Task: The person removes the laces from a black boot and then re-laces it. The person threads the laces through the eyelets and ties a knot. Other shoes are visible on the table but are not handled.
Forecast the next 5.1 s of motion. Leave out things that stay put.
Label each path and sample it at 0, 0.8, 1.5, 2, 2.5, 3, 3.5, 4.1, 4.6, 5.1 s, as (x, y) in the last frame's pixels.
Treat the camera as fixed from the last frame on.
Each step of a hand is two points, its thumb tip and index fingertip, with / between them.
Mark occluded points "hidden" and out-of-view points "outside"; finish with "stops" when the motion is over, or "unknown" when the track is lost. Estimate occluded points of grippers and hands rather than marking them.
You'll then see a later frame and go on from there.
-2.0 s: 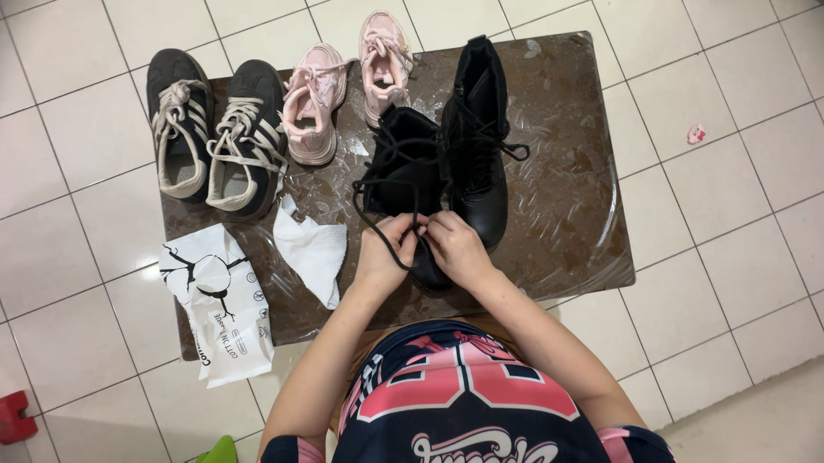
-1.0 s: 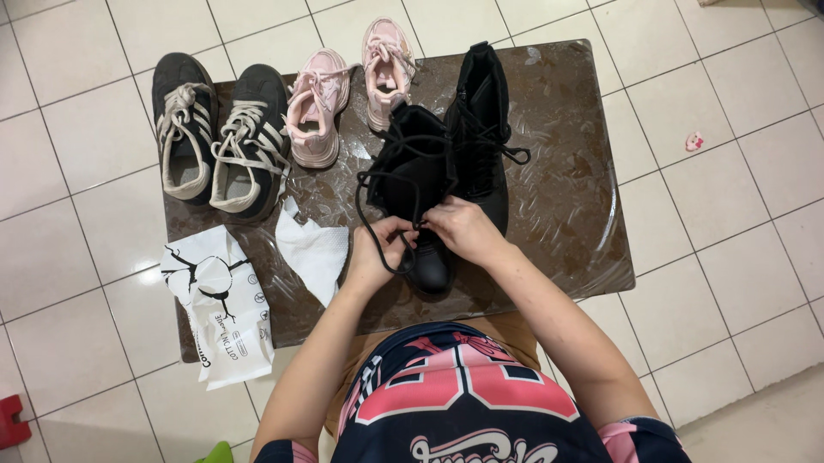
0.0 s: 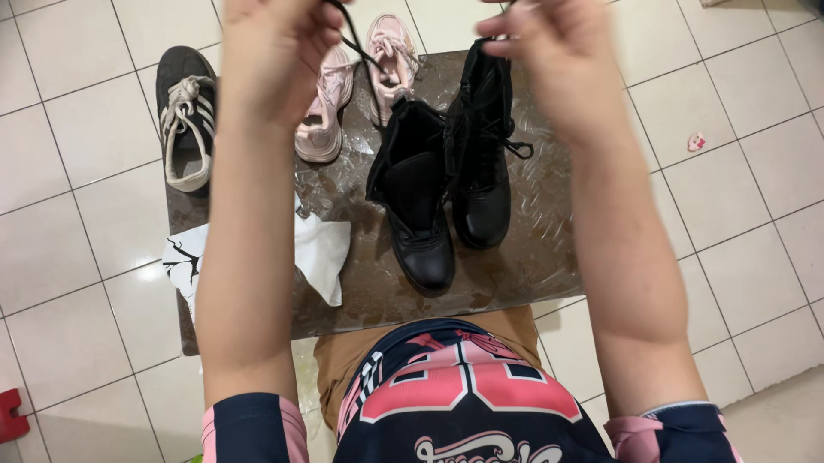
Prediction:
black shoelace: (373, 80) (377, 96) (377, 96) (377, 96) (377, 96) (377, 96) (434, 208) (464, 180) (486, 233) (390, 242)
right hand: (518, 6)/outside (439, 226)/(449, 193) (434, 217)/(454, 180) (418, 240)/(446, 192) (442, 187)/(458, 177) (430, 219)/(438, 213) (440, 216)/(431, 218) (464, 198)/(459, 203) (546, 178)/(524, 178) (599, 186)/(571, 187)

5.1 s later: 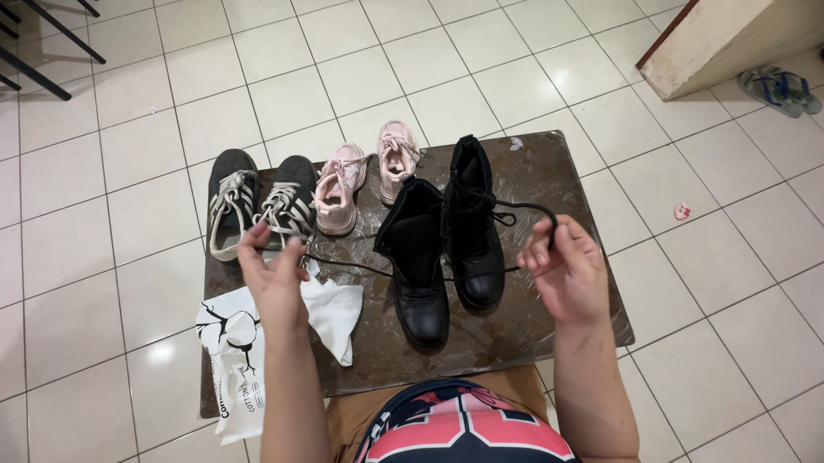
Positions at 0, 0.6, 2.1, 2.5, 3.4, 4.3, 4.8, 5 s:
black shoelace: (386, 273) (408, 306) (376, 263) (376, 266) (351, 266) (355, 265) stops
black leather boot: (416, 260) (416, 260) (416, 260) (416, 260) (415, 242) stops
left hand: (295, 238)/(262, 223) (388, 257)/(416, 267) (409, 284)/(412, 275) (405, 291)/(403, 287) (416, 281)/(395, 275) (410, 285)/(403, 274) stops
right hand: (562, 228)/(540, 230) (440, 371)/(443, 367) (443, 290)/(432, 290) (446, 280)/(440, 275) (422, 275)/(424, 272) (425, 278)/(423, 276) (423, 279)/(420, 277) (417, 277)/(415, 279)

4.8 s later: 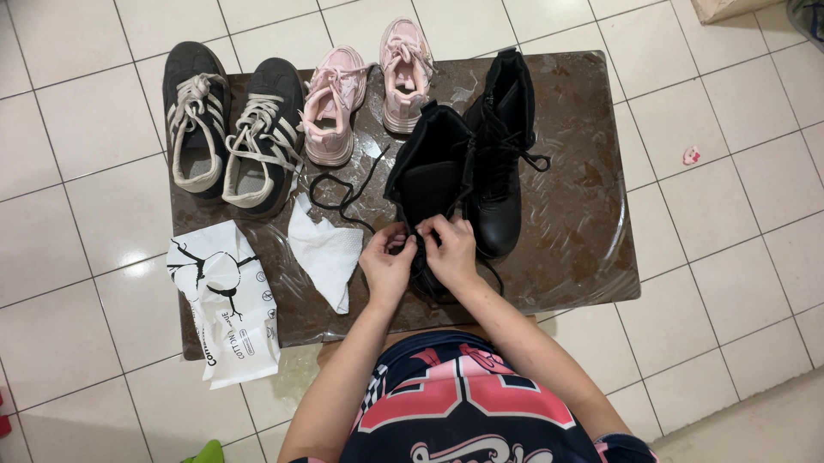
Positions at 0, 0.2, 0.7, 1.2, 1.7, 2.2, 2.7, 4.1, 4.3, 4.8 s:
black shoelace: (360, 223) (362, 222) (373, 226) (370, 236) (370, 229) (368, 231) (369, 228) (395, 227) stops
left hand: (411, 238)/(404, 225) (406, 237)/(403, 226) (328, 213)/(328, 213) (328, 235)/(316, 206) (329, 215)/(328, 213) (312, 224)/(301, 192) (351, 222)/(352, 213) (381, 221)/(379, 218) (378, 221)/(377, 217) (386, 230)/(376, 205)
right hand: (427, 233)/(425, 232) (422, 231)/(419, 233) (443, 246)/(438, 225) (451, 260)/(448, 248) (443, 261)/(439, 245) (445, 258)/(442, 233) (437, 258)/(434, 230) (439, 263)/(452, 268) (447, 250)/(464, 262) (467, 238)/(459, 250)

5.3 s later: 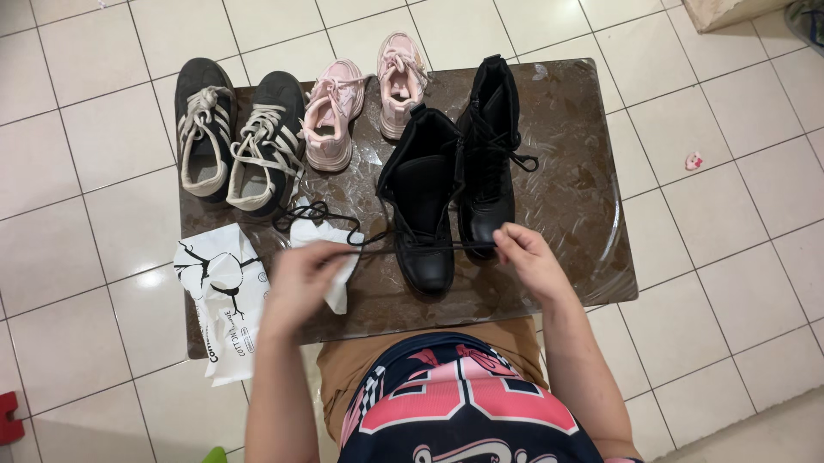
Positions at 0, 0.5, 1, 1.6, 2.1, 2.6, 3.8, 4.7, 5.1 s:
black shoelace: (406, 250) (365, 277) (387, 245) (395, 241) (387, 236) (380, 234) (386, 234) (425, 235) (431, 239)
left hand: (347, 259)/(352, 246) (220, 219)/(215, 210) (439, 310)/(448, 308) (404, 279)/(420, 268) (432, 269)/(433, 263) (424, 230)/(424, 225) (435, 234)/(435, 220) (405, 237)/(395, 219) (404, 236)/(396, 221)
right hand: (491, 235)/(499, 256) (462, 297)/(470, 296) (464, 239)/(436, 248) (461, 239)/(447, 263) (426, 269)/(422, 284) (449, 251)/(446, 238) (477, 219)/(479, 218) (495, 212)/(497, 209) (554, 203)/(564, 189)

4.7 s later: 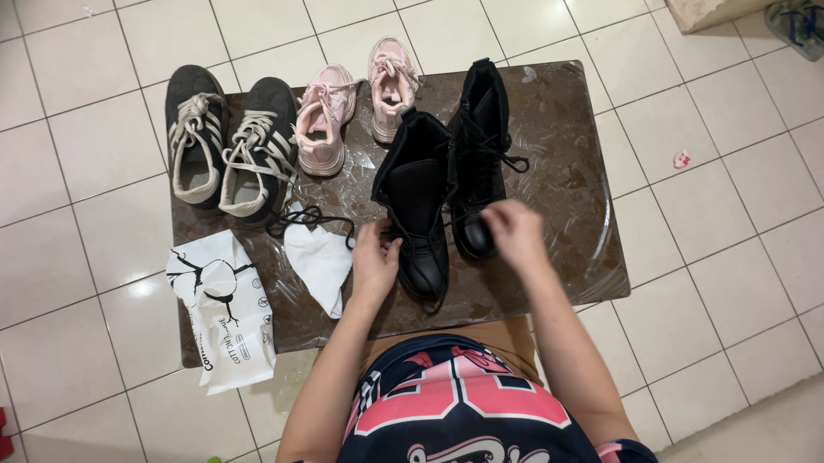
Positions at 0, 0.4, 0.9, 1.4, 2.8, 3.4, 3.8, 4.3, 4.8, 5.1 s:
left hand: (399, 240)/(389, 222) (398, 239)/(390, 224) (396, 235)/(393, 234) (396, 238)/(392, 234) (415, 243)/(404, 230) (395, 238)/(393, 237) (395, 240)/(395, 237) (389, 237)/(381, 233) (417, 241)/(413, 242) (420, 240)/(415, 241)
right hand: (487, 213)/(490, 210) (545, 203)/(555, 189) (485, 213)/(489, 211) (514, 217)/(523, 199) (429, 243)/(446, 228) (430, 244)/(450, 235) (449, 233)/(455, 233) (448, 241)/(457, 229) (432, 250)/(443, 236) (431, 251)/(442, 237)

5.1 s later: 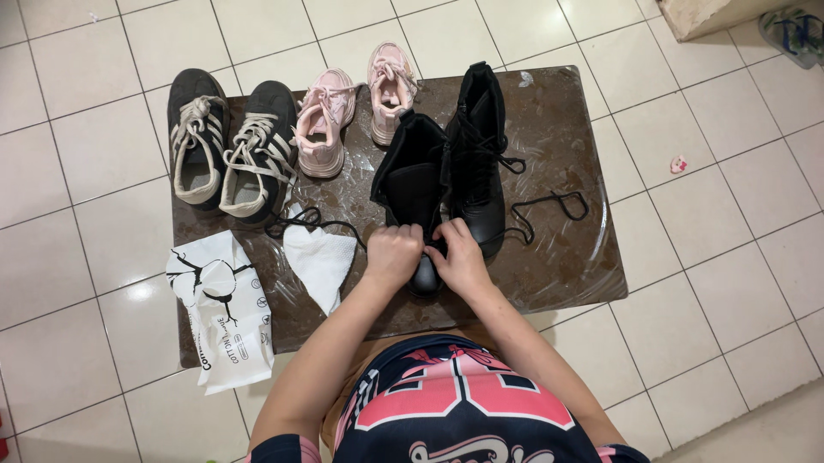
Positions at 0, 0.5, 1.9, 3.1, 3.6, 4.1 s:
black shoelace: (425, 237) (412, 242) (421, 242) (436, 245) (462, 244) (445, 268)
left hand: (416, 239)/(411, 240) (390, 236)/(378, 225) (415, 247)/(394, 233) (398, 244)/(400, 241) (373, 241)/(379, 241) (449, 285)/(450, 254)
right hand: (427, 250)/(437, 236) (428, 251)/(440, 238) (430, 245)/(446, 232) (527, 251)/(539, 270) (738, 257)/(713, 282) (463, 284)/(466, 292)

